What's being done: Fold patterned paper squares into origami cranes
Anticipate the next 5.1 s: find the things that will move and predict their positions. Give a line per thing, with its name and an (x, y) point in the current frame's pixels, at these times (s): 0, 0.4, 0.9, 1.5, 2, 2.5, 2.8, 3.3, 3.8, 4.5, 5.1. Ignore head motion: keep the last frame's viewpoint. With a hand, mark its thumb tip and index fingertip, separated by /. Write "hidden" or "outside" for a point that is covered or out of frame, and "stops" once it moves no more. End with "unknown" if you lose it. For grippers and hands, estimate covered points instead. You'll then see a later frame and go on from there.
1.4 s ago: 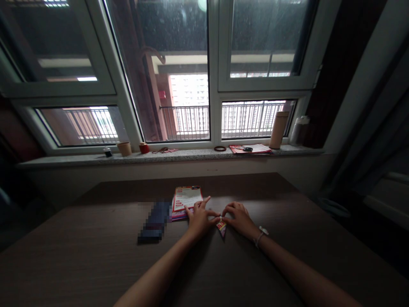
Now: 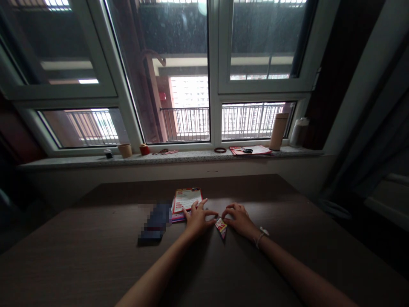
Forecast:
left hand: (216, 222)/(217, 215) (216, 222)/(218, 215) (215, 222)/(217, 219) (217, 225)/(217, 221) (217, 222)/(218, 218) (220, 226)/(217, 220) (222, 230)/(217, 219) (223, 234)/(218, 220) (219, 228)/(217, 220) (219, 223)/(217, 220) (221, 228)/(218, 220)
right hand: (224, 220)/(222, 218) (225, 220)/(222, 219) (226, 220)/(223, 218) (226, 223)/(224, 221) (225, 219)/(223, 218) (225, 224)/(224, 217) (225, 226)/(224, 218) (225, 227)/(224, 217) (224, 235)/(223, 217) (224, 221)/(224, 217) (224, 230)/(224, 217)

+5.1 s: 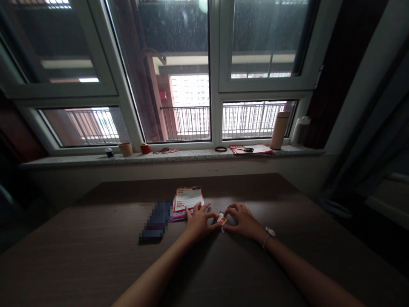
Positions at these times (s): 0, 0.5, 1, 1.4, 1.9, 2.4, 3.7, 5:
right hand: (225, 229)/(225, 216) (225, 232)/(224, 216) (224, 232)/(223, 219) (224, 232)/(227, 219) (224, 230)/(229, 220) (227, 216)/(229, 218) (226, 228)/(228, 218) (228, 220)/(227, 218)

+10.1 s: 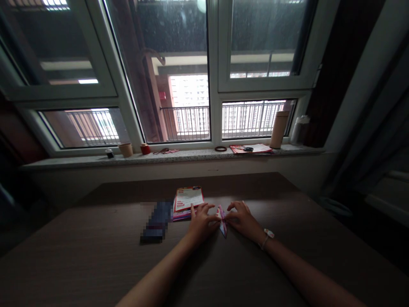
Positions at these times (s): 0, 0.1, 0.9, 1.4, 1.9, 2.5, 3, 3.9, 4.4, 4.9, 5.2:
folded patterned origami paper: (222, 221) (222, 221) (222, 221) (222, 221) (222, 221) (222, 221) (223, 224) (223, 217) (223, 211) (223, 213) (224, 217)
left hand: (218, 224)/(221, 221) (218, 224)/(221, 221) (220, 224)/(221, 221) (218, 222)/(215, 223) (218, 224)/(216, 223) (217, 224)/(216, 221) (215, 219)/(217, 212) (215, 215)/(215, 213) (214, 216)/(216, 210) (215, 218)/(217, 214) (217, 219)/(218, 213)
right hand: (228, 221)/(224, 220) (228, 221)/(224, 220) (227, 220)/(225, 220) (227, 220)/(225, 220) (227, 220)/(228, 220) (227, 221)/(227, 215) (227, 221)/(224, 217) (229, 214)/(230, 215) (229, 214)/(230, 215) (233, 214)/(226, 214) (230, 216)/(225, 215)

